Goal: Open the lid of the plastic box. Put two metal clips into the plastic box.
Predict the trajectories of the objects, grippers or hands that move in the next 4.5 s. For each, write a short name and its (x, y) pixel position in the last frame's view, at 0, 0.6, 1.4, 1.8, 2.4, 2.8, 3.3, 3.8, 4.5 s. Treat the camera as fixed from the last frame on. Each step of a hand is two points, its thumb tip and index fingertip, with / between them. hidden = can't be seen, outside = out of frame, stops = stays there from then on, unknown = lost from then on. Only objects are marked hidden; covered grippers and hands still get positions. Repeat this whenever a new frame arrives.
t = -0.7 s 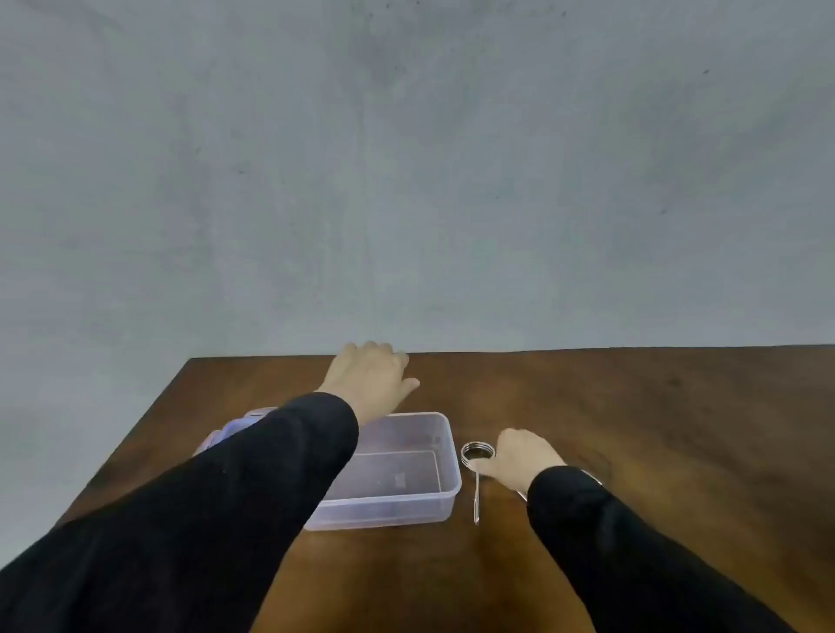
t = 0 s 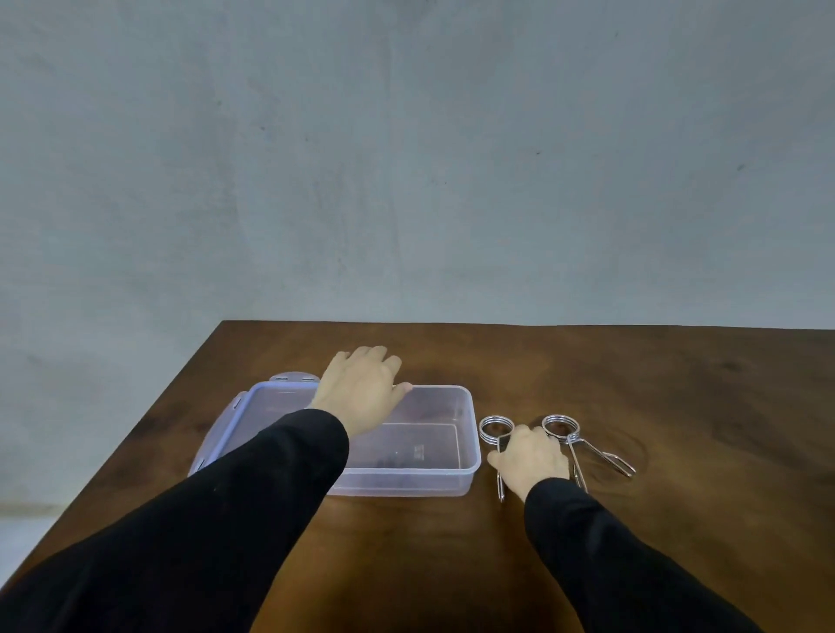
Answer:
metal spring clip: (498, 441) (402, 377) (364, 449) stops
metal spring clip: (578, 442) (578, 442) (578, 442) (578, 442) (580, 447) (577, 445) (515, 361) (363, 429) (362, 440)
left hand: (406, 379)/(389, 371) (287, 403)/(290, 391) (296, 423)/(299, 409) (297, 419)/(301, 407) stops
right hand: (492, 451)/(515, 442) (397, 386)/(401, 368) (361, 459)/(360, 435) (381, 385)/(386, 379) (543, 453)/(582, 450) (554, 450)/(574, 453) (492, 363)/(505, 366) (348, 432)/(360, 415) (350, 450)/(357, 424)

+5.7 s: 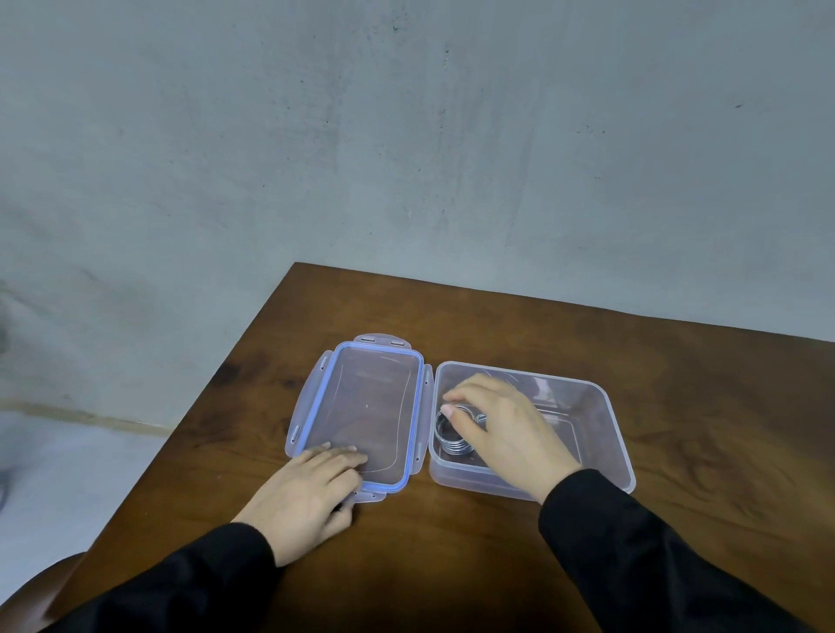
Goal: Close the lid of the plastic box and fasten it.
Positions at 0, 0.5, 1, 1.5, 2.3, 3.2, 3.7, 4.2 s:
clear plastic lid with blue rim: (364, 415) (382, 336) (542, 319) (528, 421) (524, 427) (529, 426) (531, 425) (521, 429)
left hand: (356, 500)/(354, 501) (295, 324)/(313, 319) (424, 277)/(432, 288) (433, 378)/(418, 411) (437, 388)/(429, 427) (461, 416)/(436, 383) (525, 477)/(516, 420) (512, 487)/(507, 432)
right hand: (449, 405)/(443, 396) (515, 348)/(504, 329) (666, 357)/(640, 354) (635, 421)/(652, 458) (630, 428)/(619, 456) (617, 442)/(604, 425) (562, 389)/(558, 355) (531, 387)/(528, 364)

